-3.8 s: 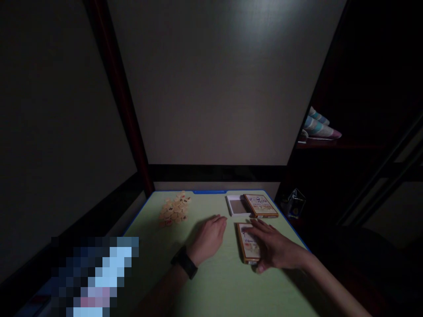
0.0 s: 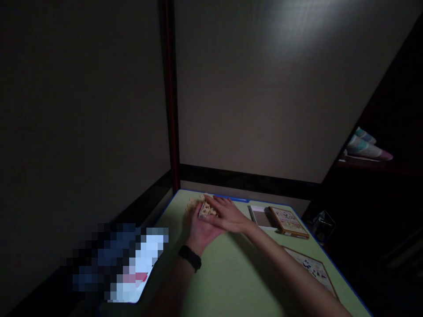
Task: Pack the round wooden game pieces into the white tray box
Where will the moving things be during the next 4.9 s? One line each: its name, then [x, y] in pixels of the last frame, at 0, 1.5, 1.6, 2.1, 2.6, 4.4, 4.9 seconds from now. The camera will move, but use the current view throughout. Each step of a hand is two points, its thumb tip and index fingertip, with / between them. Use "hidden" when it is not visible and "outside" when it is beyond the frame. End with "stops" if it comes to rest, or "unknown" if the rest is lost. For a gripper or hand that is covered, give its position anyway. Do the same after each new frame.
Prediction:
white tray box: [210, 210] [213, 199] [213, 199] [213, 199] [211, 200] [210, 201] [192, 196]
left hand: [204, 202]/[216, 198] [216, 195]/[209, 190] [215, 195]/[209, 189] [214, 195]/[209, 190] [213, 194]/[209, 190] [213, 205]/[210, 193] [188, 194]/[191, 191]
right hand: [203, 218]/[204, 196] [217, 194]/[204, 193] unknown

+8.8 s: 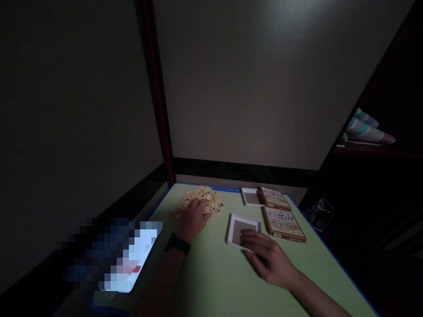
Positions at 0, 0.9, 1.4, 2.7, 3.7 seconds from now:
left hand: [208, 214]/[207, 204] [205, 212]/[206, 210] [199, 214]/[204, 211] [197, 216]/[199, 217] [199, 219]/[204, 219]
right hand: [248, 253]/[240, 247] [214, 212]/[207, 207] [214, 215]/[207, 215] [206, 219]/[200, 220] [210, 214]/[205, 215]

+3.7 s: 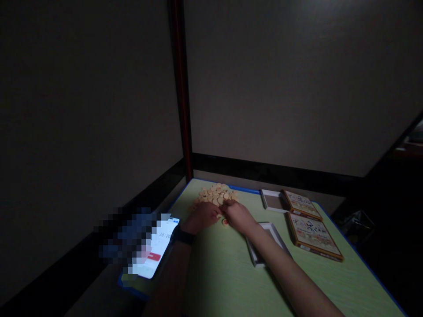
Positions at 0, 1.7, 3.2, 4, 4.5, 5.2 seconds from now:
left hand: [215, 217]/[220, 218] [211, 215]/[211, 213] [209, 216]/[215, 216] [212, 206]/[218, 200] [218, 207]/[222, 204] [205, 198]/[209, 195]

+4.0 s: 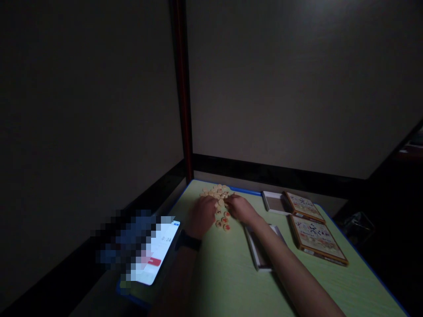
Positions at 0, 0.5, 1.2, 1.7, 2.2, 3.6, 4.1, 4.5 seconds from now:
left hand: [213, 208]/[219, 202] [219, 209]/[224, 205] [206, 200]/[210, 197] [207, 213]/[213, 211] [204, 210]/[210, 207] [205, 212]/[207, 211] [206, 212]/[208, 210] [217, 204]/[217, 209]
right hand: [229, 205]/[224, 207] [235, 211]/[227, 213] [226, 209]/[217, 208] [231, 209]/[223, 210] [235, 205]/[228, 206] [232, 209]/[219, 197] [230, 206]/[222, 199] [240, 194]/[234, 190]

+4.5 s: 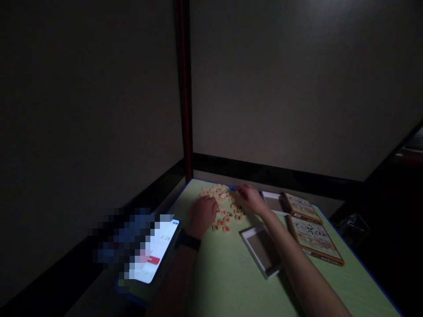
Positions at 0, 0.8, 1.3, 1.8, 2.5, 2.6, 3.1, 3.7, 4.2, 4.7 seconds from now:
round wooden game piece: hidden hidden hidden hidden hidden hidden hidden hidden [258, 249] [254, 238]
left hand: [216, 204]/[216, 209] [245, 234]/[243, 236] [242, 230]/[242, 235] [242, 227]/[241, 236] [241, 232]/[242, 235] [243, 233]/[242, 234] [244, 237]/[243, 234] [248, 237]/[241, 232] [244, 236]/[241, 234] [244, 236]/[241, 234]
right hand: [239, 194]/[233, 191] [227, 198]/[224, 196] [240, 201]/[233, 194] [255, 241]/[249, 238] [253, 239]/[254, 241] [256, 240]/[256, 239] [263, 256]/[260, 252] [269, 259]/[260, 255] [264, 256]/[259, 255] [255, 243]/[256, 243]

